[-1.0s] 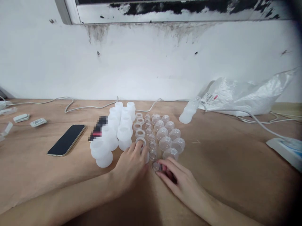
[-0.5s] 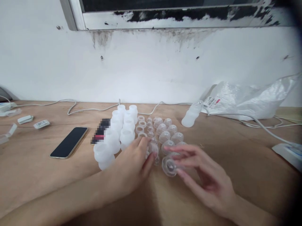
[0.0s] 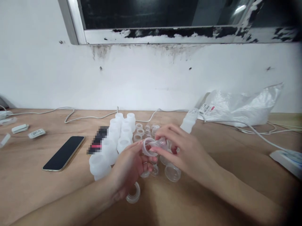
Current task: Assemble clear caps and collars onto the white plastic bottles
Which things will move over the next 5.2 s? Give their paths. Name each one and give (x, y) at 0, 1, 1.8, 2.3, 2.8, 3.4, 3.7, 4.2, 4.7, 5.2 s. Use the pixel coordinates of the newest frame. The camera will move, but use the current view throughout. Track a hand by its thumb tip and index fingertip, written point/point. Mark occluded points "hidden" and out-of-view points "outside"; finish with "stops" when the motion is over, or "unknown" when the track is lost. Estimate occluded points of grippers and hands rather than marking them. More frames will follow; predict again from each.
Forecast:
translucent screw collar: (150, 147) (152, 148) (146, 146) (151, 150) (149, 149) (149, 148) (149, 148) (150, 149) (150, 146) (153, 140)
clear silicone nipple: (160, 146) (154, 149) (150, 146) (156, 150) (154, 149) (153, 148) (153, 145) (156, 147) (158, 146) (160, 140)
left hand: (148, 141)/(154, 143) (155, 144)/(159, 144) (151, 144)/(154, 142) (156, 143)/(157, 140) (150, 141)/(155, 142) (152, 141)/(154, 143) (151, 140)/(154, 142) (150, 140)/(155, 142) (155, 145)/(156, 142) (104, 177)/(91, 156)
right hand: (154, 145)/(154, 141) (157, 143)/(149, 143) (153, 144)/(156, 154) (158, 151)/(166, 162) (159, 148)/(172, 159) (159, 148)/(173, 157) (161, 140)/(175, 150) (162, 146)/(176, 155) (153, 151)/(147, 140) (156, 147)/(151, 135)

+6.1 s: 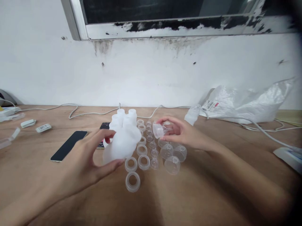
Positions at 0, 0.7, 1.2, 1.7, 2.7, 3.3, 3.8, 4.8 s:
translucent screw collar: (158, 131) (162, 136) (163, 135) (162, 139) (162, 136) stops
clear silicone nipple: (166, 131) (169, 133) (170, 134) (170, 137) (170, 134) stops
white plastic bottle: (122, 145) (140, 141) (140, 139) (141, 142) (141, 140) stops
left hand: (120, 156)/(116, 139) (140, 149)/(144, 136) (142, 147)/(144, 140) (141, 149)/(147, 132) stops
right hand: (161, 139)/(156, 125) (165, 144)/(159, 129) (165, 145)/(159, 130) (163, 142)/(158, 134) (167, 134)/(155, 123) (162, 142)/(158, 132) (163, 138)/(155, 128) (160, 142)/(156, 130)

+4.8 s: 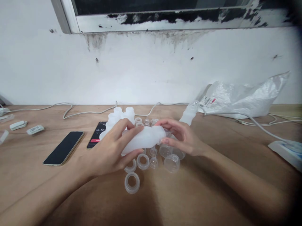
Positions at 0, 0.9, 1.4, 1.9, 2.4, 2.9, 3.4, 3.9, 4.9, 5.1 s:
translucent screw collar: (161, 134) (166, 137) (157, 130) (152, 147) (145, 118) (145, 127) (152, 131) (151, 134) (157, 141) (157, 142)
clear silicone nipple: (168, 134) (175, 137) (165, 131) (161, 145) (154, 114) (153, 124) (160, 129) (160, 132) (165, 138) (167, 140)
white plastic bottle: (141, 139) (142, 140) (137, 132) (132, 151) (125, 126) (126, 132) (131, 137) (131, 139) (136, 147) (136, 148)
clear dome cap: (172, 163) (172, 163) (172, 163) (172, 163) (183, 126) (164, 126) (162, 130) (161, 132) (167, 139) (168, 140)
left hand: (140, 148)/(146, 129) (140, 150)/(143, 129) (135, 138)/(140, 122) (129, 159)/(132, 139) (126, 135)/(123, 120) (125, 139)/(125, 125) (129, 145)/(129, 131) (130, 146)/(132, 131) (134, 155)/(139, 139) (134, 157)/(141, 140)
right hand: (160, 141)/(156, 128) (163, 146)/(160, 129) (154, 141)/(152, 124) (177, 164)/(169, 153) (185, 135)/(178, 119) (166, 134)/(163, 120) (162, 140)/(157, 123) (162, 140)/(155, 124) (159, 151)/(154, 137) (159, 154)/(155, 138)

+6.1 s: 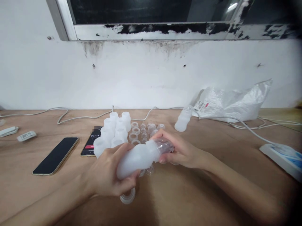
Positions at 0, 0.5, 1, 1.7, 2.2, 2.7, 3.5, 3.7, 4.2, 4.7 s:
translucent screw collar: (153, 150) (207, 106) (196, 119) (196, 117) (195, 122) stops
clear silicone nipple: (162, 147) (217, 101) hidden hidden (198, 117) stops
white plastic bottle: (135, 160) (191, 116) (190, 130) (190, 129) (189, 131) stops
clear dome cap: (164, 146) (219, 100) (200, 115) (200, 113) (198, 117) stops
translucent screw collar: (127, 195) (127, 195) (127, 195) (127, 195) (127, 195) (127, 195) (127, 195) (127, 195) (136, 182) (134, 175)
left hand: (136, 170)/(138, 154) (148, 188)/(154, 151) (149, 199)/(159, 180) (150, 201)/(157, 180) outside/(136, 197) (118, 225)/(136, 198) outside/(142, 196) (124, 213)/(142, 198) (135, 192)/(143, 183) (132, 185)/(143, 174)
right hand: (156, 159)/(152, 145) (201, 108)/(213, 108) (188, 120)/(205, 127) (190, 116)/(207, 112) outside/(144, 203) outside/(142, 209) outside/(145, 193) outside/(145, 194) (153, 173)/(151, 159) (158, 173)/(154, 173)

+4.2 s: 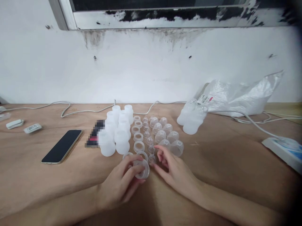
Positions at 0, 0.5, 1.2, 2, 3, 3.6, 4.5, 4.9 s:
translucent screw collar: (141, 169) (139, 163) (135, 156) (140, 159) (145, 138) (147, 139) (144, 145) (146, 144)
clear silicone nipple: (151, 160) (154, 163) (151, 171) (163, 161) (154, 141) (149, 140) (147, 147) (151, 146)
left hand: (139, 180)/(146, 171) (136, 173)/(146, 163) (131, 166)/(139, 149) (140, 167)/(142, 146) (151, 147)/(148, 133) (152, 146)/(150, 134) (148, 144)/(149, 140) (154, 152)/(150, 139)
right hand: (156, 163)/(153, 150) (161, 163)/(157, 163) (155, 171)/(146, 169) (156, 162)/(158, 160) (154, 137)/(150, 138) (152, 137)/(149, 136) (152, 147)/(154, 156) (154, 149)/(162, 152)

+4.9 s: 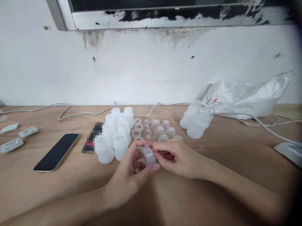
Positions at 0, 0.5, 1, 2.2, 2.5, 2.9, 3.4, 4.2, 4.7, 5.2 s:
translucent screw collar: (148, 156) (145, 154) (143, 152) (148, 147) (149, 145) (150, 143) (150, 143) (155, 129) (157, 138) (155, 143)
clear silicone nipple: (153, 154) (152, 152) (151, 152) (155, 146) (151, 145) (151, 143) (151, 143) (157, 129) (163, 135) (162, 139)
white plastic bottle: (104, 149) (104, 149) (104, 149) (104, 149) (106, 151) (109, 154) (109, 154) (124, 155) (133, 155) (132, 159)
left hand: (156, 163)/(152, 147) (152, 158)/(150, 145) (149, 157)/(148, 145) (153, 163)/(150, 135) (128, 146)/(115, 132) (124, 145)/(112, 137) (125, 146)/(114, 139) (135, 135)/(135, 139) (146, 160)/(148, 143) (146, 162)/(142, 150)
right hand: (157, 157)/(166, 162) (157, 155)/(165, 163) (156, 152)/(166, 160) (150, 152)/(140, 138) (150, 156)/(145, 136) (150, 154)/(148, 135) (149, 154)/(149, 136) (155, 139)/(150, 120) (159, 149)/(149, 131) (158, 154)/(147, 137)

